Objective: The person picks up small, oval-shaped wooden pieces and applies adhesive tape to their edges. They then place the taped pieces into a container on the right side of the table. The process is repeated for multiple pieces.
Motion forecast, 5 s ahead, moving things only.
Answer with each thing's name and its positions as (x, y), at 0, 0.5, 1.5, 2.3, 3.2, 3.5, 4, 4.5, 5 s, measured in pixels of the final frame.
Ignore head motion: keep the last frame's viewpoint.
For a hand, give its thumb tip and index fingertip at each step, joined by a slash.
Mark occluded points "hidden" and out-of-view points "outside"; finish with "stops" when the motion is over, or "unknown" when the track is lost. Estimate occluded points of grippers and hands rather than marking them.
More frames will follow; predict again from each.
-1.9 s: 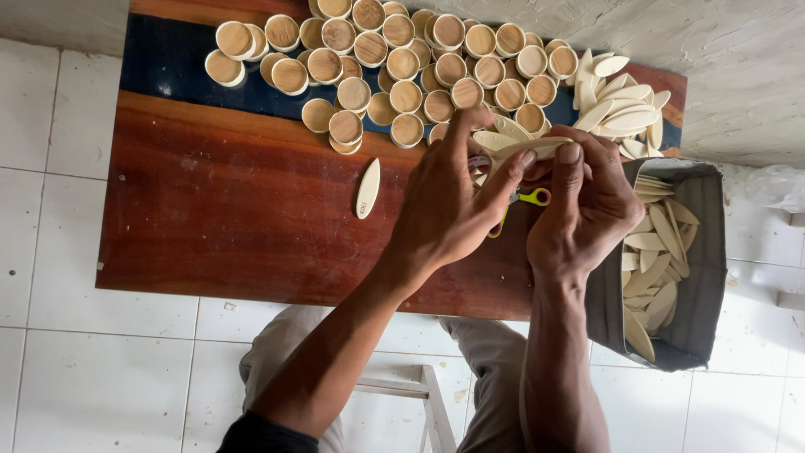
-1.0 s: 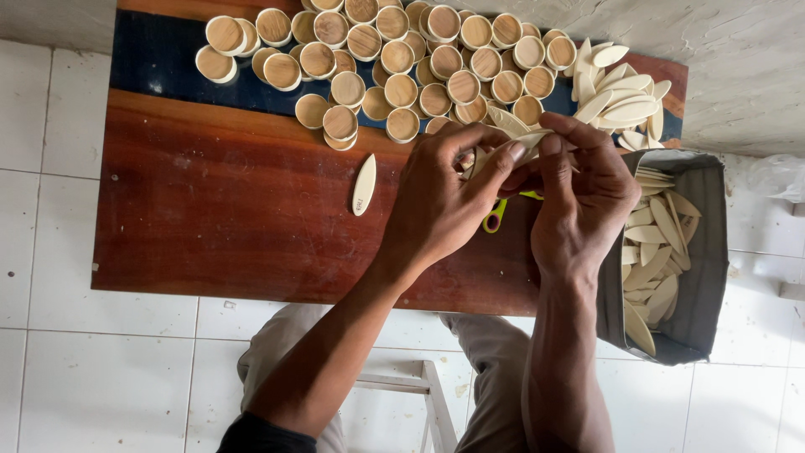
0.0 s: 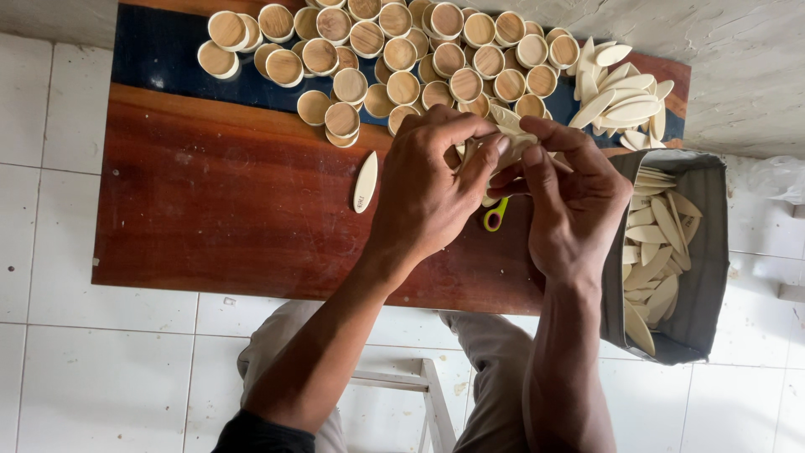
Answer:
oval wooden pieces: (518, 148) (510, 154) (495, 189) (516, 164) (522, 157) (526, 156) (536, 151) (540, 153) (540, 156)
roll of adhesive tape: (458, 156) (460, 155) (454, 166) (461, 164) (468, 166) (470, 167) (479, 169) stops
left hand: (502, 140)/(498, 143) (504, 142)/(500, 139) (489, 146)/(483, 150) (506, 155)/(497, 161) (530, 142)/(507, 153) (534, 144)/(507, 149) (536, 143)/(518, 157) (530, 148)/(514, 155) (531, 150)/(514, 160)
right hand: (531, 146)/(526, 129) (525, 146)/(516, 142) (508, 160)/(504, 158) (534, 152)/(528, 147) (538, 153)/(535, 144) (540, 154)/(535, 144) (553, 152)/(544, 143) (567, 151)/(555, 144) (571, 151)/(561, 151)

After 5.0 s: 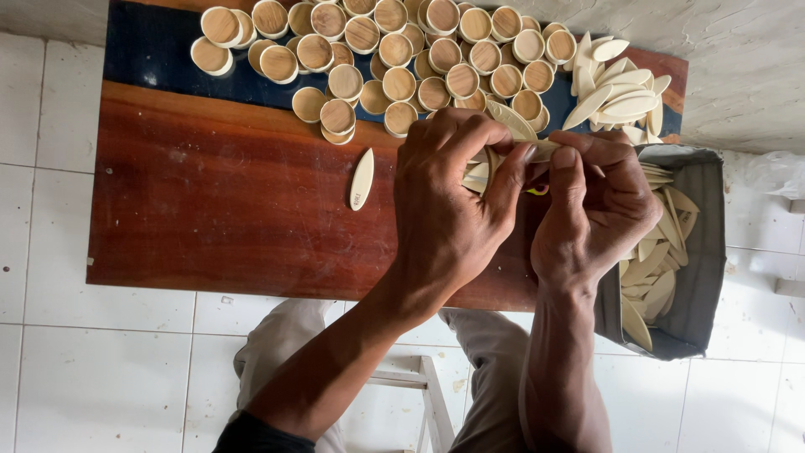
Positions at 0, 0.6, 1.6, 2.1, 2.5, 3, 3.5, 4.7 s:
roll of adhesive tape: (478, 169) (478, 165) (483, 170) (468, 168) (454, 167) (449, 161) (455, 163) (451, 171)
left hand: (526, 145)/(509, 155) (527, 144)/(503, 149) (533, 152)/(521, 140) (510, 160)/(489, 156) (500, 160)/(475, 158) (483, 178)/(464, 155) (475, 156)/(469, 159) (514, 153)/(475, 172)
right hand: (567, 146)/(557, 146) (571, 146)/(559, 147) (557, 147)/(546, 143) (564, 148)/(550, 154) (563, 150)/(554, 153) (565, 149)/(556, 170) (567, 149)/(557, 157) (559, 154)/(550, 157)

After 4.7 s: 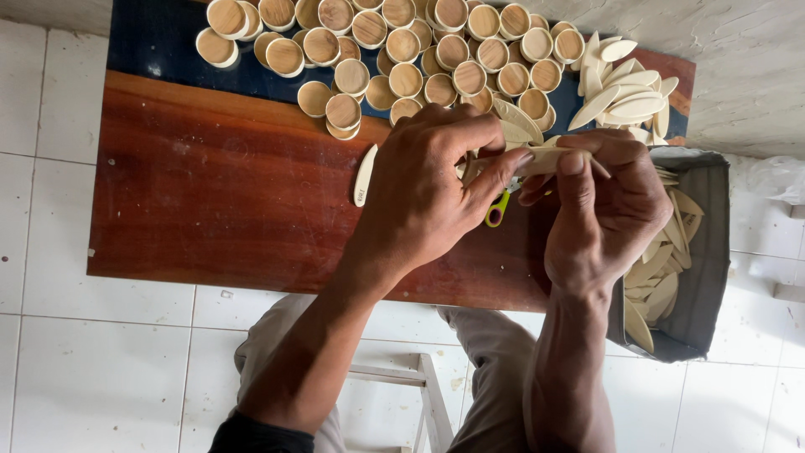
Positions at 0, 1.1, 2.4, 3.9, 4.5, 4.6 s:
roll of adhesive tape: (463, 167) (474, 180) (466, 177) (475, 183) (471, 178) (467, 176)
left hand: (528, 151)/(487, 169) (543, 151)/(508, 165) (528, 155)/(496, 168) (525, 158)/(504, 175) (543, 160)/(492, 166) (536, 161)/(481, 165)
right hand: (574, 152)/(563, 155) (592, 168)/(586, 148) (579, 161)/(581, 164) (585, 168)/(589, 165) (577, 164)/(597, 175) (574, 164)/(594, 174)

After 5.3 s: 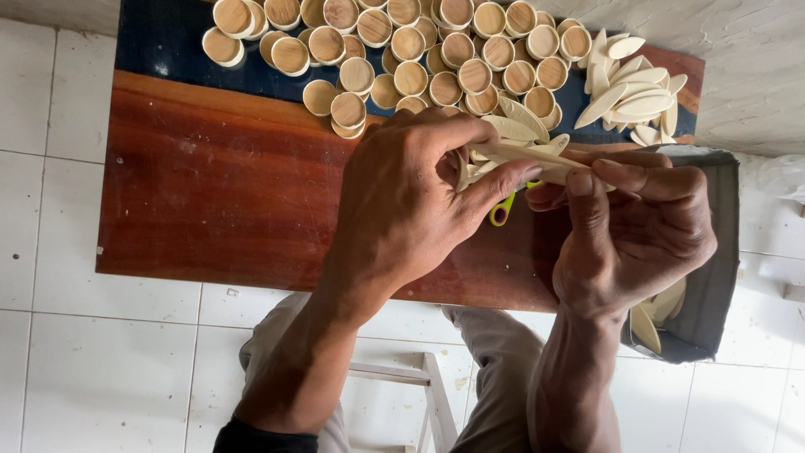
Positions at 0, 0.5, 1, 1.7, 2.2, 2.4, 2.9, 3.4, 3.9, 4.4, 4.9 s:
oval wooden pieces: (548, 167) (552, 171) (552, 173) (554, 173) (562, 179) (560, 183) (553, 181) (553, 182) (551, 181) stops
roll of adhesive tape: (455, 169) (459, 170) (459, 171) (461, 177) (472, 190) (465, 183) (461, 184) (460, 180) (458, 179) (462, 185) (458, 176)
left hand: (541, 168)/(492, 159) (540, 165)/(481, 173) (537, 163)/(484, 172) (541, 163)/(487, 174) (533, 184)/(497, 178) (514, 191)/(491, 171) (504, 178)/(458, 201) (502, 171)/(476, 187) (496, 172)/(472, 190) (496, 169)/(467, 192) (503, 180)/(474, 179)
right hand: (577, 166)/(605, 180) (584, 172)/(609, 183) (588, 173)/(611, 181) (578, 175)/(608, 182) (556, 168)/(557, 163) (562, 170)/(569, 178) (559, 166)/(556, 165) (554, 168)/(562, 172) (555, 165)/(560, 170) (529, 174)/(527, 170) (540, 170)/(542, 177)

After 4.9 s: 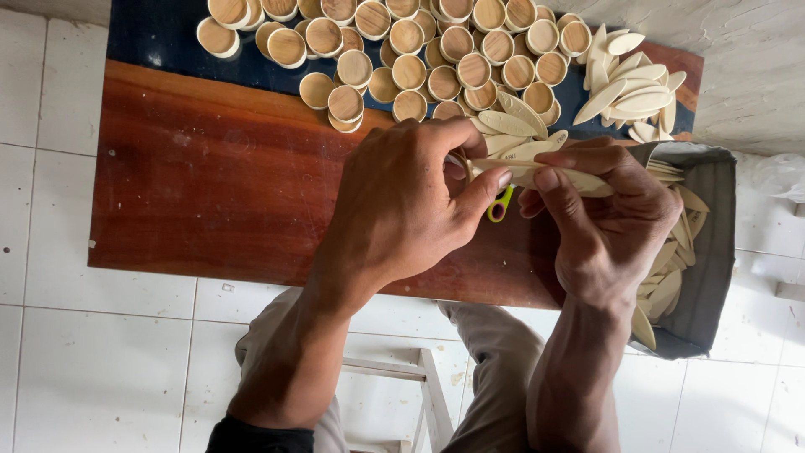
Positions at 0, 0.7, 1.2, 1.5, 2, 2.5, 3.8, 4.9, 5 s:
oval wooden pieces: (548, 179) (549, 178) (550, 180) (551, 181) (547, 191) (563, 192) (573, 192) stops
roll of adhesive tape: (459, 170) (461, 172) (460, 173) (462, 173) (474, 188) (481, 181) (485, 185) stops
left hand: (505, 174)/(475, 173) (509, 167)/(478, 189) (510, 167)/(477, 202) (511, 168)/(475, 195) (515, 182)/(493, 181) (512, 197)/(506, 170) (515, 179)/(500, 187) stops
right hand: (543, 165)/(544, 171) (547, 164)/(549, 168) (551, 170)/(555, 173) (551, 168)/(555, 171) (526, 184)/(521, 173) (553, 184)/(547, 167) (566, 184)/(557, 174) stops

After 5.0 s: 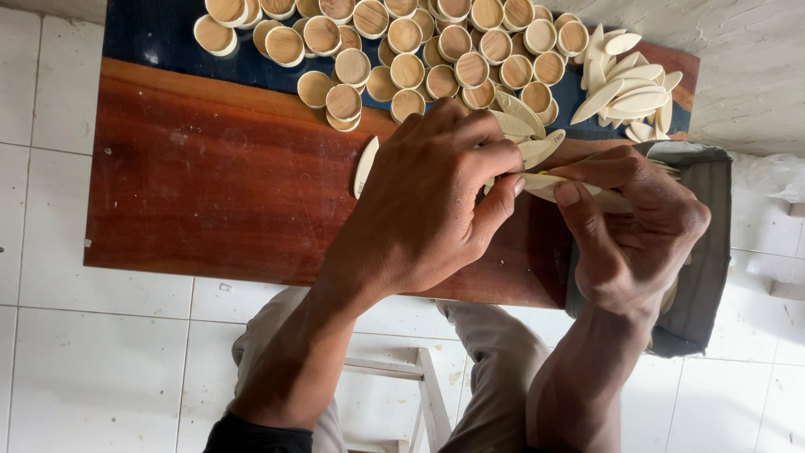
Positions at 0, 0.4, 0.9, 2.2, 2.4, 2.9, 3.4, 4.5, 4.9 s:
oval wooden pieces: (574, 191) (578, 191) (577, 203) (575, 200) (576, 199) (576, 199) (564, 194) (556, 197) (549, 195)
left hand: (516, 175)/(499, 187) (525, 173)/(507, 188) (529, 185)/(506, 201) (507, 199)/(491, 210) (512, 193)/(491, 209) (518, 189)/(498, 206) (509, 188)/(486, 202) (500, 197)/(496, 200) (496, 191)/(486, 200)
right hand: (563, 183)/(557, 171) (567, 185)/(566, 170) (540, 198)/(543, 180) (549, 186)/(555, 178) (548, 188)/(557, 178) (548, 192)/(559, 181) (528, 190)/(534, 169) (517, 191)/(524, 187) (522, 191)/(517, 182)

